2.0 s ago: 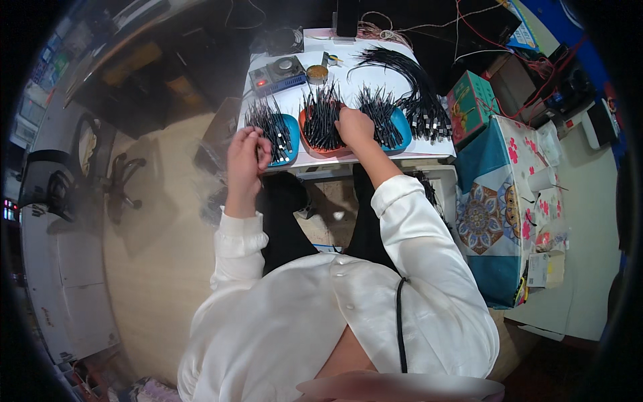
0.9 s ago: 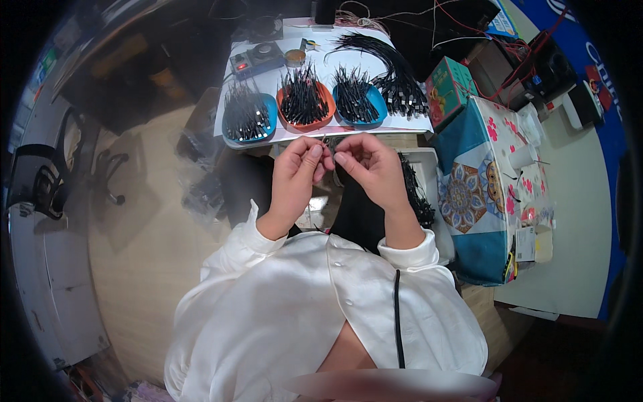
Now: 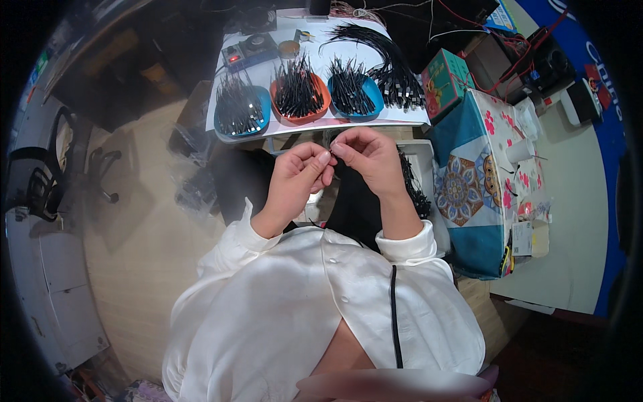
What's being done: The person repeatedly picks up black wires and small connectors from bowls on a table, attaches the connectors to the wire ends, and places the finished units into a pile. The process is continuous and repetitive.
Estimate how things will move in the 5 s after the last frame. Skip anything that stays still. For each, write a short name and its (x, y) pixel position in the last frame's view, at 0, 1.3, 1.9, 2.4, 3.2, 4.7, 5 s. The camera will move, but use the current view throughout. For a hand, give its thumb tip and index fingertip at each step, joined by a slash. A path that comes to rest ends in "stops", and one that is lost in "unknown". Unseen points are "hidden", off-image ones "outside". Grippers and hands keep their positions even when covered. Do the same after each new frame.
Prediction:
short black cable with connector: (316, 176) (304, 153) (307, 154) (317, 179) (329, 211) (313, 150) (308, 157)
short black cable with connector: (328, 161) (304, 155) (307, 157) hidden hidden hidden hidden
short black cable with connector: hidden (358, 97) (317, 147) (322, 169) (337, 199) hidden hidden
long black USB cable: hidden hidden hidden hidden hidden (389, 75) (402, 76)
left hand: (325, 154)/(332, 162) (305, 132)/(313, 133) (303, 128)/(315, 124) (322, 150)/(333, 151) (336, 188)/(345, 191) (318, 133)/(328, 138) (312, 136)/(322, 140)
right hand: (339, 147)/(337, 142) (360, 97)/(365, 99) (318, 156)/(324, 151) (338, 143)/(336, 137) (351, 184)/(349, 175) (386, 83)/(395, 83) (402, 90)/(403, 98)

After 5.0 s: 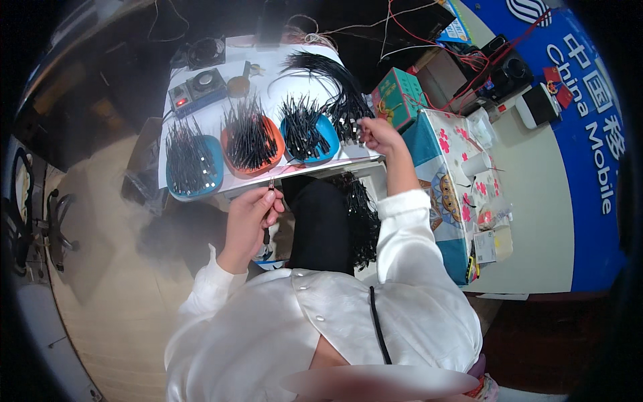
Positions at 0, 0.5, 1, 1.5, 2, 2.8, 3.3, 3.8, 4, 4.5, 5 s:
short black cable with connector: (268, 216) (303, 209) (273, 232) (265, 226) (278, 236) (288, 261) (290, 271) (296, 268) (296, 261) (304, 233) (280, 242)
long black USB cable: (357, 109) (313, 218) (301, 192) (283, 226) (284, 240) (288, 271) hidden hidden hidden hidden hidden
left hand: (271, 194)/(281, 196) (308, 173)/(317, 174) (272, 202)/(280, 198) (267, 210)/(272, 196) (279, 206)/(289, 199) (294, 227)/(308, 224) (297, 241)/(309, 243) (302, 254)/(309, 258) (303, 248)/(309, 253) (308, 237)/(317, 236) (298, 228)/(306, 232)
right hand: (356, 123)/(358, 132) (314, 257)/(316, 254) (310, 217)/(308, 198) (289, 217)/(295, 212) (288, 226)/(294, 216) (316, 223)/(314, 218) (320, 230)/(315, 229) (318, 242)/(309, 236) (315, 233)/(307, 233) (312, 218)/(309, 216) (315, 191)/(300, 206)

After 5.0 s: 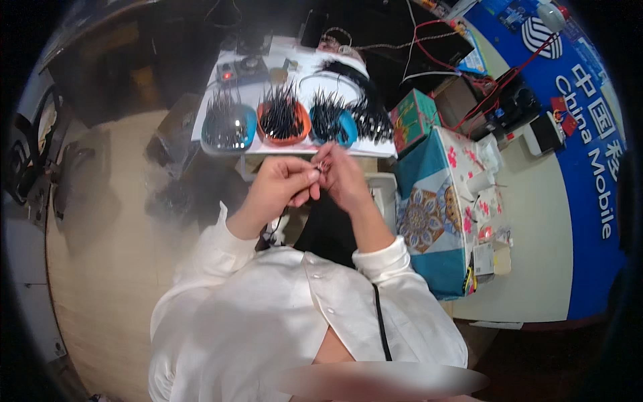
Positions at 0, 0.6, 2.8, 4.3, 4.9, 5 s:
short black cable with connector: (296, 191) (296, 190) (315, 188) (304, 198) (303, 199) (299, 196)
left hand: (315, 176)/(321, 183) (307, 180)/(311, 187) (314, 192)/(319, 184) (306, 202)/(314, 197) (305, 204)/(312, 200) (304, 199)/(308, 196)
right hand: (334, 152)/(319, 165) (356, 138)/(355, 141) (330, 186)/(329, 188) (325, 201)/(321, 202) (323, 205)/(323, 200) (319, 196)/(316, 196)

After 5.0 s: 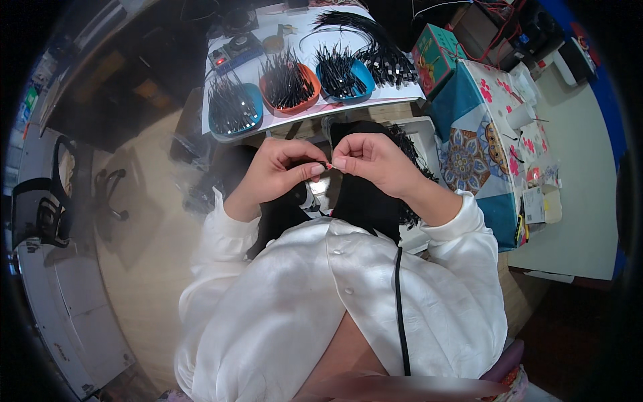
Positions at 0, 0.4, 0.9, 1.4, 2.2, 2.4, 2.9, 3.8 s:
short black cable with connector: (313, 167) (302, 146) (263, 40) hidden hidden hidden hidden (237, 37)
left hand: (319, 168)/(324, 164) (310, 148)/(313, 145) (262, 41)/(264, 38) (266, 43)/(265, 42) (222, 50)/(224, 46) (224, 53)/(224, 49) (225, 50)/(224, 48) (248, 36)/(250, 35)
right hand: (335, 162)/(333, 163) (330, 148)/(327, 139) (312, 133)/(306, 125) (312, 142)/(305, 134) (311, 144)/(305, 139) (311, 146)/(305, 143) (312, 149)/(308, 148) (313, 129)/(307, 119)

